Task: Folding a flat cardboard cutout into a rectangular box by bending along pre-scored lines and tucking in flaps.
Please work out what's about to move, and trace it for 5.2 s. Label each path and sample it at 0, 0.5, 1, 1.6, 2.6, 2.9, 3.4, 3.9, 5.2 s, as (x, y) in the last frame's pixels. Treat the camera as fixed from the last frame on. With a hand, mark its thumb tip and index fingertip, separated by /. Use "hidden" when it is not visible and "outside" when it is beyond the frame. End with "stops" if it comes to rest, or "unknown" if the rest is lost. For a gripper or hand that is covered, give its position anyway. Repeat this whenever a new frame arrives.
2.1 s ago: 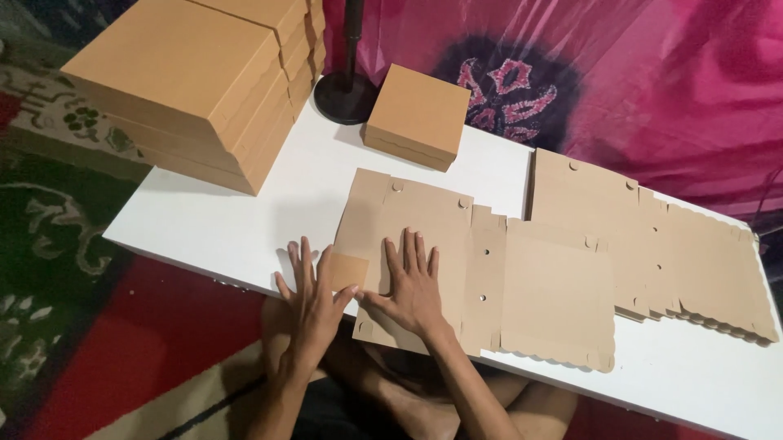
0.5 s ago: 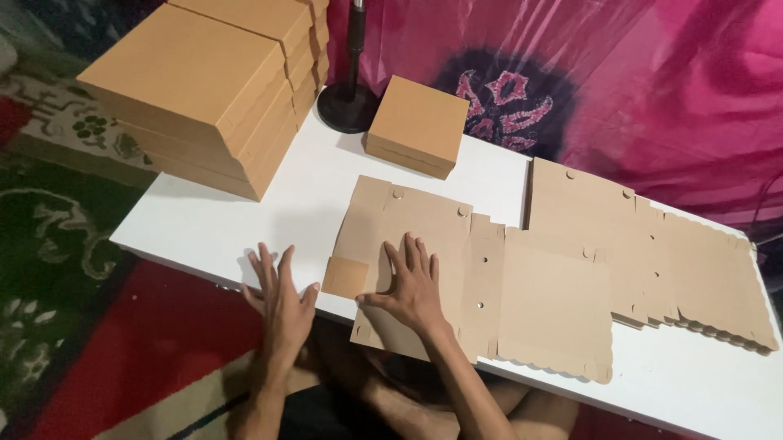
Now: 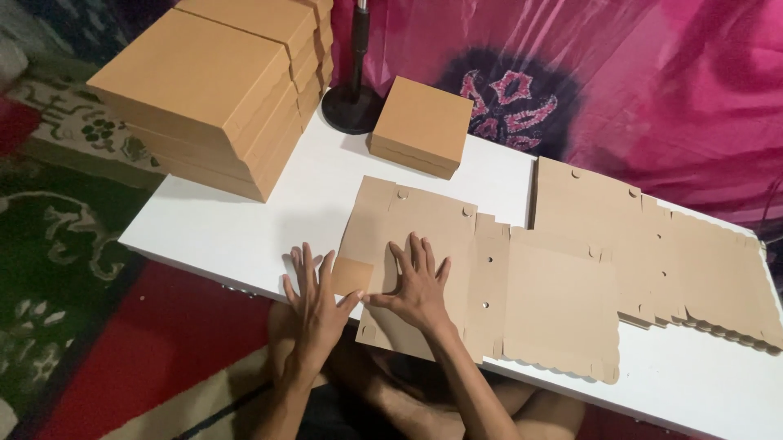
left hand: (361, 293)/(333, 255) (319, 288)/(289, 250) (364, 295)/(334, 257) (312, 289)/(275, 250) (329, 284)/(301, 249) (361, 291)/(325, 253) (324, 283)/(294, 244) (353, 294)/(321, 258) (366, 296)/(317, 254)
right hand: (363, 300)/(390, 245) (361, 300)/(389, 244) (364, 302)/(395, 243) (362, 302)/(393, 242) (364, 298)/(391, 242) (364, 298)/(392, 242) (364, 298)/(391, 242) (359, 285)/(399, 245) (363, 276)/(401, 228)

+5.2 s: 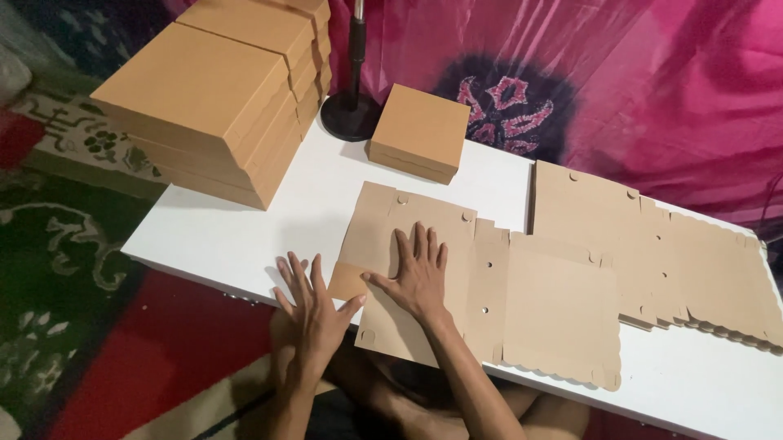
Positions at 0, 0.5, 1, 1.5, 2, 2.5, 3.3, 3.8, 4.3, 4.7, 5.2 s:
left hand: (365, 299)/(316, 258) (338, 285)/(299, 251) (341, 291)/(287, 253) (365, 294)/(327, 254) (321, 290)/(261, 250) (365, 297)/(322, 248) (368, 296)/(331, 251) (316, 283)/(279, 246) (355, 295)/(315, 249) (325, 284)/(290, 250) (340, 290)/(297, 252)

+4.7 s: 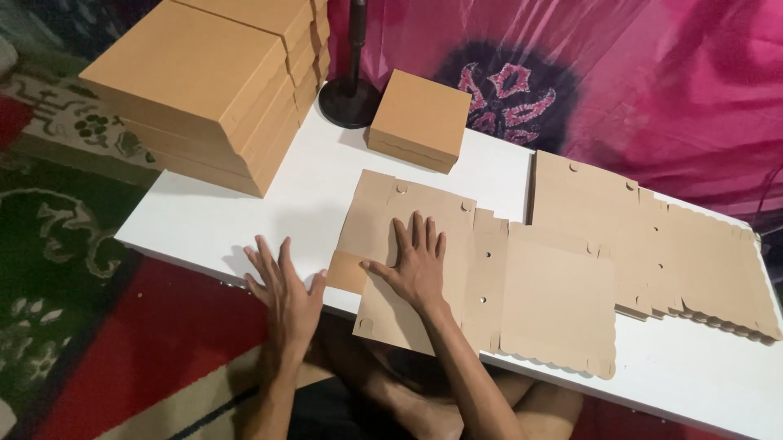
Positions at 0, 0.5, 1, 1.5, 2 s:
left hand: (323, 275)/(288, 240) (338, 281)/(295, 242) (361, 288)/(329, 247) (362, 290)/(325, 249) (341, 277)/(307, 243)

